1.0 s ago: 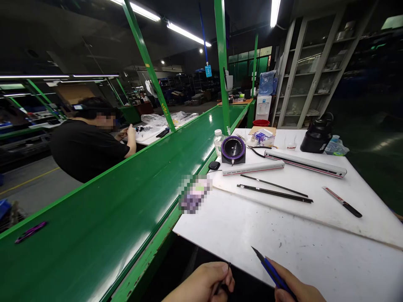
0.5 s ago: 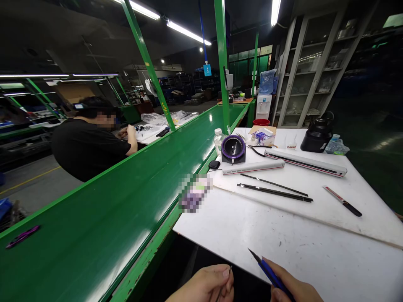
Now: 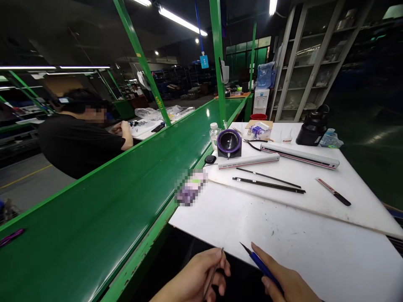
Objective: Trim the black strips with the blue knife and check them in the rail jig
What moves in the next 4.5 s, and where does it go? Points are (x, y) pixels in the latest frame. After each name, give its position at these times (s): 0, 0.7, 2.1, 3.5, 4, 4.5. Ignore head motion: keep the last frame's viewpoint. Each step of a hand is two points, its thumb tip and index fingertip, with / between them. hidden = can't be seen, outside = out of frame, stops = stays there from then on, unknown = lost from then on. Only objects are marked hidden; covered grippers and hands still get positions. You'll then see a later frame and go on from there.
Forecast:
blue utility knife: hidden (248, 266) (240, 256) (292, 215) (291, 217) (302, 211)
thin black strip: (211, 277) (216, 292) (211, 298) hidden (281, 255) (273, 229)
left hand: (223, 253)/(225, 270) (236, 249)/(232, 265) (239, 249)/(232, 265) unknown

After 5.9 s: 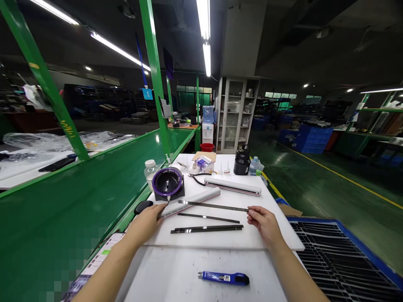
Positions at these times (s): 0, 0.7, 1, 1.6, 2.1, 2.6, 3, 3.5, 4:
thin black strip: (214, 206) (216, 218) (216, 217) (217, 216) (237, 216) (229, 215) (225, 213) (223, 216) (224, 227)
long white rail jig with red stripe: (189, 202) (210, 214) (205, 218) (214, 216) (235, 215) (229, 214) (225, 212) (222, 214) (221, 222)
left hand: (163, 215)/(168, 203) (156, 210)/(166, 213) (158, 215)/(169, 216) (175, 218)/(177, 215) (197, 222)/(198, 218) (192, 214)/(190, 210) (188, 213)/(187, 208) (185, 213)/(185, 208) (181, 240)/(183, 226)
right hand: (250, 210)/(248, 208) (255, 216)/(255, 211) unknown

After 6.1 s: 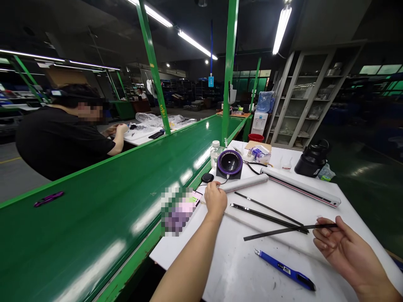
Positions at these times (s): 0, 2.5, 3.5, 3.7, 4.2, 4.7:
thin black strip: (291, 230) (309, 212) (287, 205) stops
left hand: (218, 190)/(221, 185) (261, 214)/(266, 208) (253, 202)/(256, 197) stops
right hand: (329, 217)/(321, 220) (395, 224)/(382, 215) (357, 214)/(344, 212) (363, 215)/(342, 212) (362, 213)/(346, 218) (359, 214)/(345, 215)

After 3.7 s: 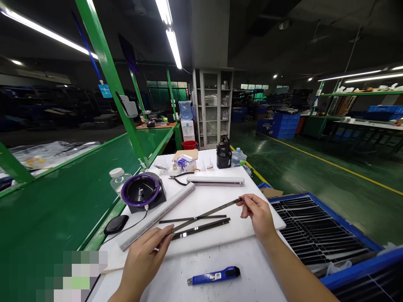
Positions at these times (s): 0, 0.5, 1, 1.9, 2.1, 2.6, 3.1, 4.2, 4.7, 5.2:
thin black strip: (203, 216) (203, 217) (203, 217) (208, 217) (206, 206) (217, 220) (223, 259) (215, 271) (226, 242) (228, 218)
left hand: (170, 237)/(174, 228) (171, 237)/(174, 229) (171, 237)/(175, 228) (180, 232)/(182, 238) (184, 231)/(184, 246) (192, 241)/(197, 234) (187, 258)/(197, 234) (201, 271)/(208, 255) (177, 256)/(179, 257) (194, 255)/(206, 257)
right hand: (246, 196)/(239, 199) (244, 197)/(241, 203) (244, 198)/(240, 201) (242, 205)/(237, 198) (229, 212)/(225, 206) (223, 214)/(218, 212) (224, 259)/(221, 264) (219, 281)/(215, 291) (224, 237)/(223, 241) (227, 224)/(224, 217)

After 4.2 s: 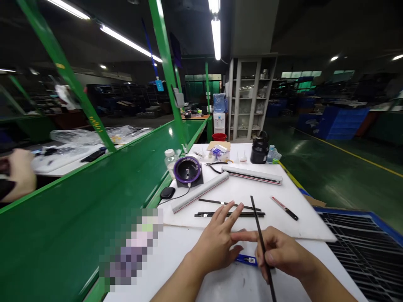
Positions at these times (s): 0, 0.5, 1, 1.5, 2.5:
thin black strip: (263, 247) (271, 227) (273, 207) (271, 213) (258, 214)
left hand: (240, 245)/(248, 234) (224, 225)/(224, 226) (237, 229)/(246, 235) (234, 228)/(240, 222) (230, 220)/(230, 216)
right hand: (269, 256)/(261, 263) (270, 222)/(266, 226) (272, 212)/(267, 205) (264, 214)/(264, 208) (274, 216)/(270, 211)

